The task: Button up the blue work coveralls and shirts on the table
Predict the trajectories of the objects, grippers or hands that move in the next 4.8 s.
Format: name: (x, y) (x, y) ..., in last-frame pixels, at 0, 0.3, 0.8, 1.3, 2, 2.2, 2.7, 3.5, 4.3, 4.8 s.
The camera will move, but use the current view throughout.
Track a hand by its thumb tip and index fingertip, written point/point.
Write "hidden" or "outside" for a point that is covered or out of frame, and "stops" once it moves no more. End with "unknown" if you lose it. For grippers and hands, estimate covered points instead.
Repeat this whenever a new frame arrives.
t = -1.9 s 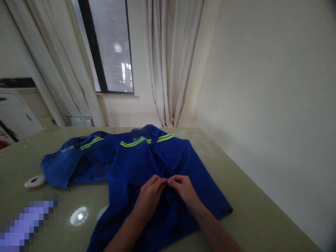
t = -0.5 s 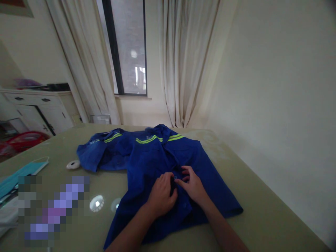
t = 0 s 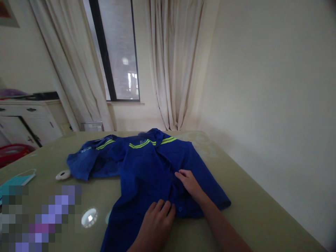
blue work shirt with neon yellow stripes: (164, 181) (163, 190) (166, 190) (166, 188) (167, 186) (167, 186) (167, 187) (167, 188) (168, 191) (169, 191)
left hand: (168, 218)/(174, 211) (179, 239)/(177, 245) (167, 183)/(170, 184) (167, 180)/(167, 181) (168, 174)/(171, 176) (168, 174)/(171, 175) (169, 176)/(172, 177) (169, 176)/(171, 178) (168, 174)/(170, 176) (167, 172)/(168, 173)
right hand: (175, 174)/(179, 182) (176, 174)/(176, 172) (179, 179)/(174, 179) (180, 174)/(177, 175) (176, 174)/(175, 175) (172, 176)/(172, 174) (174, 175)/(172, 176) (174, 176)/(171, 178) (172, 172)/(172, 174) (171, 171)/(170, 173)

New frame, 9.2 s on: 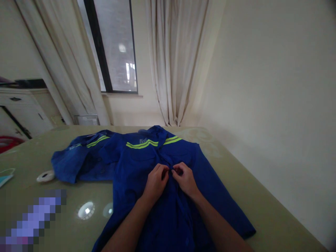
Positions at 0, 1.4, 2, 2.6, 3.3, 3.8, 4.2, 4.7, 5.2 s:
blue work shirt with neon yellow stripes: (166, 188) (167, 187) (167, 187) (167, 187) (165, 196) (164, 195) (164, 192) (163, 197) (164, 192)
left hand: (167, 172)/(170, 170) (169, 170)/(168, 169) (169, 173)/(173, 170) (167, 170)/(169, 172) outside/(174, 232) outside/(182, 238) outside/(188, 223) outside (156, 164)/(158, 157)
right hand: (173, 171)/(172, 170) (171, 172)/(170, 172) (172, 170)/(171, 171) (172, 175)/(169, 170) (175, 181)/(174, 171) (174, 200)/(168, 189) (164, 171)/(167, 162) (166, 163)/(166, 163) (164, 169)/(166, 164)

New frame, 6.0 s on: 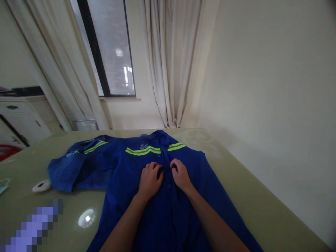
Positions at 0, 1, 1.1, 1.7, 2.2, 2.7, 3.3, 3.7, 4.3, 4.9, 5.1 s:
right hand: (174, 169)/(170, 168) (167, 167)/(167, 168) (167, 168)/(167, 167) (168, 170)/(165, 169) (168, 169)/(165, 169) (167, 167)/(164, 170) (166, 169)/(165, 170) (167, 166)/(167, 169) (173, 170)/(170, 166) (163, 159)/(164, 159) (161, 157)/(163, 157)

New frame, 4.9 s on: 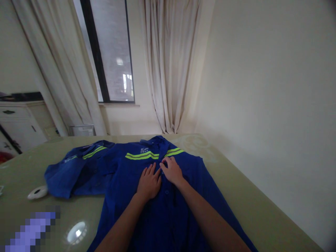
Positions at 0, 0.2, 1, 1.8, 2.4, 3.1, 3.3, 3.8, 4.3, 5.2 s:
blue work shirt with neon yellow stripes: (161, 197) (161, 194) (163, 190) stops
left hand: (160, 176)/(161, 167) (158, 173)/(159, 165) (158, 160)/(160, 160) (159, 158)/(162, 157) (159, 159)/(161, 158) (159, 159)/(162, 159) (160, 159)/(162, 158) (161, 158)/(161, 157) (161, 161)/(165, 157) (159, 159)/(161, 155)
right hand: (162, 164)/(162, 164) (159, 162)/(161, 162) (167, 157)/(165, 159) (165, 156)/(164, 156) (164, 157)/(163, 157) (163, 159)/(161, 160) (164, 158)/(162, 159) (163, 160)/(162, 160) (163, 156)/(163, 159) (165, 157)/(166, 155)

